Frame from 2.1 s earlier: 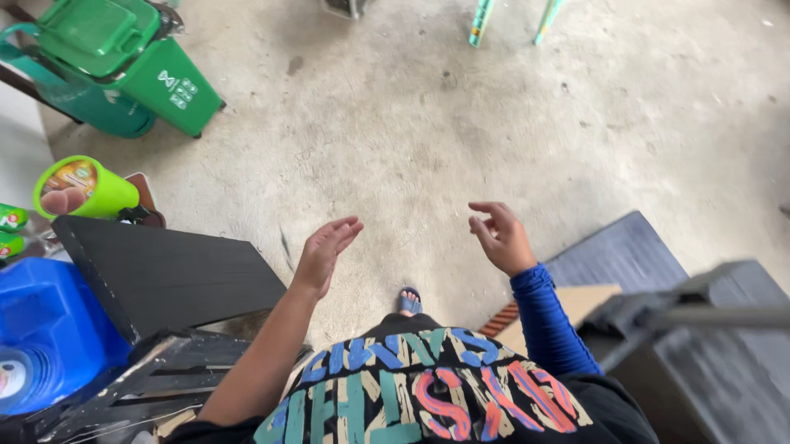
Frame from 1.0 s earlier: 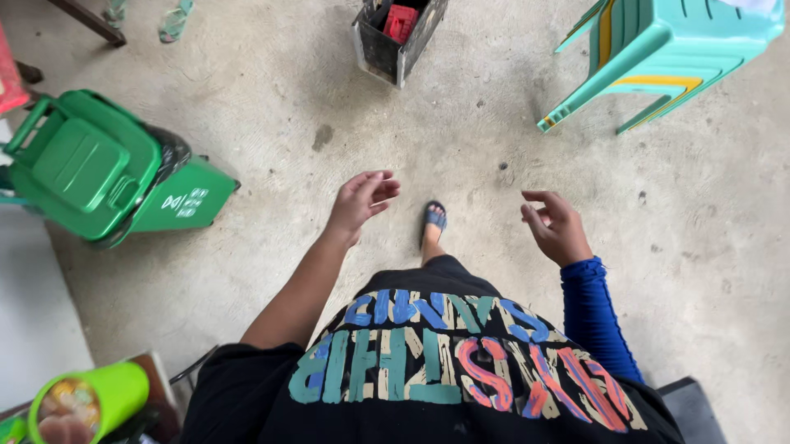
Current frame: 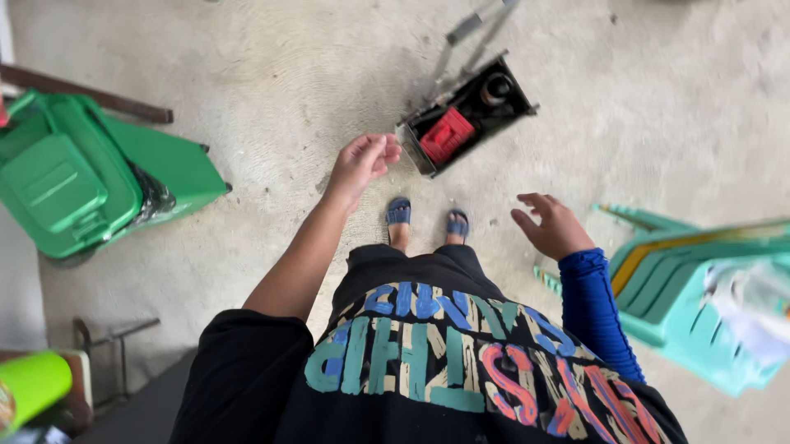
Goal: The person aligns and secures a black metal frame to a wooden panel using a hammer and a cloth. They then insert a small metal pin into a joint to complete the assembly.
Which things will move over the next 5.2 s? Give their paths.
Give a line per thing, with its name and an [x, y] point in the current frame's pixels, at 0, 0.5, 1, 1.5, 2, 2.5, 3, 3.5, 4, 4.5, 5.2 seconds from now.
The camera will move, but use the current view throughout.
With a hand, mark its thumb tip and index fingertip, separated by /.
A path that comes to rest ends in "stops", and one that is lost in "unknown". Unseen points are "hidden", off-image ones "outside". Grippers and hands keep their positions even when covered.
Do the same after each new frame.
left hand: [378, 138]/[389, 140] [252, 240]/[261, 229] outside outside outside outside outside outside outside outside outside
right hand: [513, 214]/[520, 198] [369, 131]/[357, 118] [253, 360]/[242, 345] outside outside outside outside outside outside outside outside

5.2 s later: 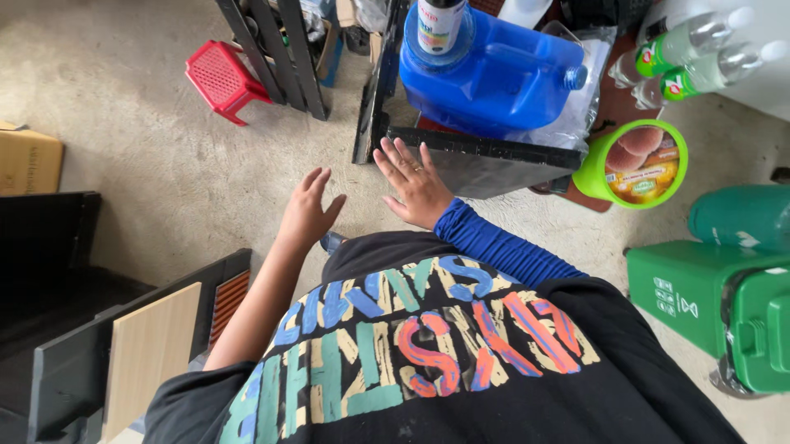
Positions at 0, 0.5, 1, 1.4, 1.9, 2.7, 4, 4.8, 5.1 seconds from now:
left hand: [343, 197]/[328, 168] [372, 187]/[367, 167] [400, 162]/[398, 173] [323, 170]/[317, 168] [163, 261]/[188, 258] outside/[2, 218] outside outside outside
right hand: [385, 200]/[378, 151] [464, 165]/[430, 145] [461, 172]/[457, 169] [370, 145]/[369, 145] [173, 188]/[201, 201] outside outside outside outside

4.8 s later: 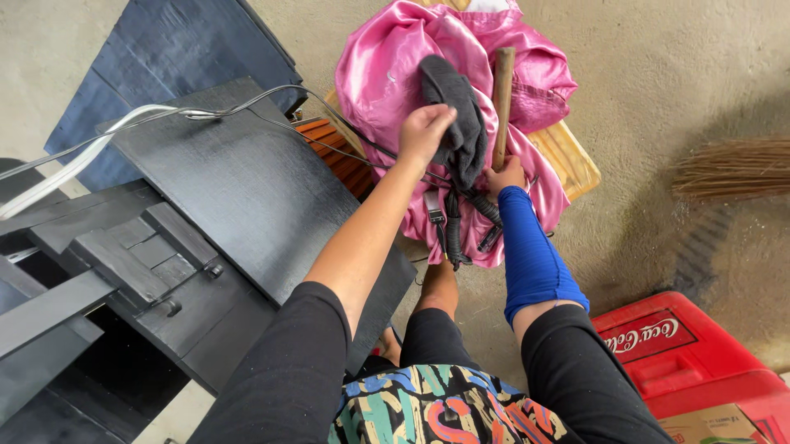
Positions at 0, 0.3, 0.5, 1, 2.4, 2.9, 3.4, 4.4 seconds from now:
claw hammer with wooden handle: [500, 130] [507, 137] [537, 208] [518, 251] [287, 268] [307, 260] [305, 265] [302, 265]
dark gray cloth: [457, 117] [457, 117] [460, 111] [364, 183] [202, 260] [215, 253] [216, 253] [223, 243]
left hand: [463, 102]/[453, 98] [474, 116]/[461, 87] [502, 108]/[492, 105] [308, 165]/[319, 161] [168, 296]/[140, 257] [189, 311]/[164, 274] [191, 296]/[163, 269] [205, 283]/[165, 260]
right hand: [480, 158]/[506, 148] [483, 172]/[495, 163] [517, 190]/[515, 186] [500, 226]/[490, 200] [299, 237]/[302, 257] [315, 229]/[315, 249] [316, 234]/[315, 255] [309, 228]/[313, 251]

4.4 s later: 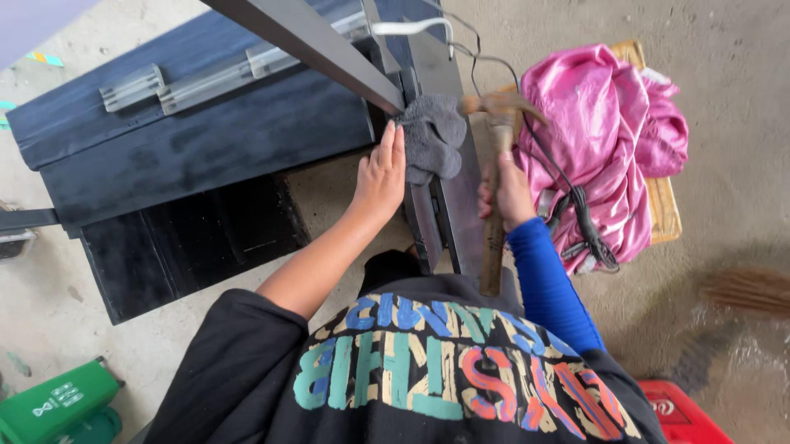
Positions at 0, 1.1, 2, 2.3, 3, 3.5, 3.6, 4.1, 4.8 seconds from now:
claw hammer with wooden handle: [499, 173] [507, 174] [520, 124] [497, 118] [537, 152] [462, 150] [465, 148] [471, 132] [523, 158]
dark gray cloth: [431, 138] [458, 104] [427, 104] [428, 105] [474, 107] [432, 119] [435, 120] [438, 107] [456, 162]
left hand: [394, 163]/[395, 127] [416, 110]/[412, 59] [412, 155]/[394, 100] [411, 158]/[396, 101] [474, 131]/[460, 92] [420, 122]/[396, 71] [420, 119]/[395, 67] [428, 120]/[397, 69] [448, 195]/[445, 148]
right hand: [508, 152]/[488, 176] [510, 161]/[496, 182] [534, 106]/[505, 119] [508, 97]/[487, 118] [552, 131]/[529, 148] [463, 132]/[453, 155] [467, 131]/[456, 152] [475, 111]/[459, 134] [535, 142]/[512, 160]

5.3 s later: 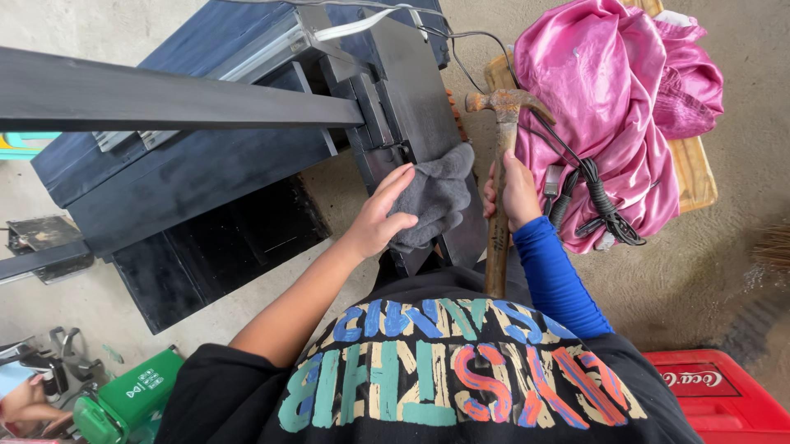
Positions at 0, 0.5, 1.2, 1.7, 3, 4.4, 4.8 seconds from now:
claw hammer with wooden handle: [504, 170] [474, 171] [443, 173] [498, 187] [484, 162] [470, 121] [446, 116]
dark gray cloth: [434, 195] [410, 160] [394, 159] [438, 187] [436, 172] [393, 103] [391, 108]
left hand: [409, 221]/[411, 172] [373, 188]/[369, 133] [361, 175]/[362, 128] [409, 208]/[415, 167] [417, 187]/[414, 157] [359, 125]/[341, 85] [359, 113]/[343, 83]
right hand: [511, 152]/[493, 173] [474, 159]/[466, 182] [446, 167]/[437, 187] [506, 175]/[487, 193] [455, 177]/[462, 161] [479, 104]/[458, 126] [449, 101]/[436, 126]

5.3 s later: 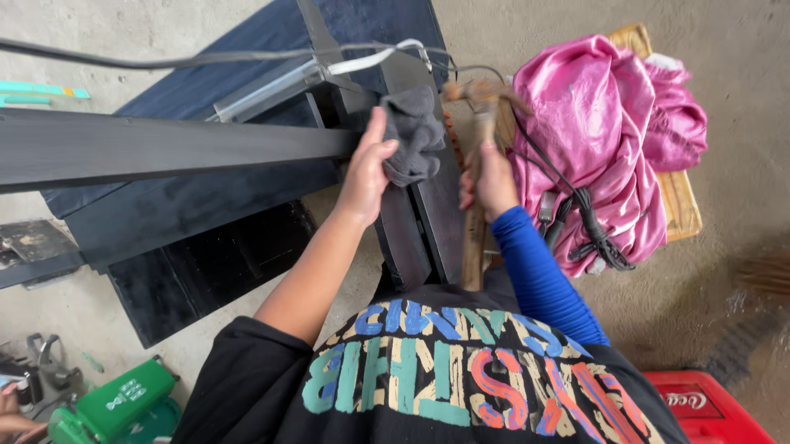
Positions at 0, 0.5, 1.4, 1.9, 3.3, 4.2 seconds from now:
claw hammer with wooden handle: [480, 163] [467, 200] [490, 181] [452, 179] [470, 172] [481, 191]
dark gray cloth: [412, 136] [424, 179] [415, 159] [404, 156] [427, 158] [435, 211]
left hand: [391, 145]/[378, 111] [393, 198]/[383, 154] [377, 179]/[366, 129] [373, 175]/[355, 124] [400, 190]/[398, 142] [406, 217]/[399, 192]
right hand: [491, 143]/[469, 161] [466, 183]/[455, 205] [501, 164]/[478, 182] [458, 159]/[442, 179] [478, 149]/[457, 170] [467, 193]/[471, 198]

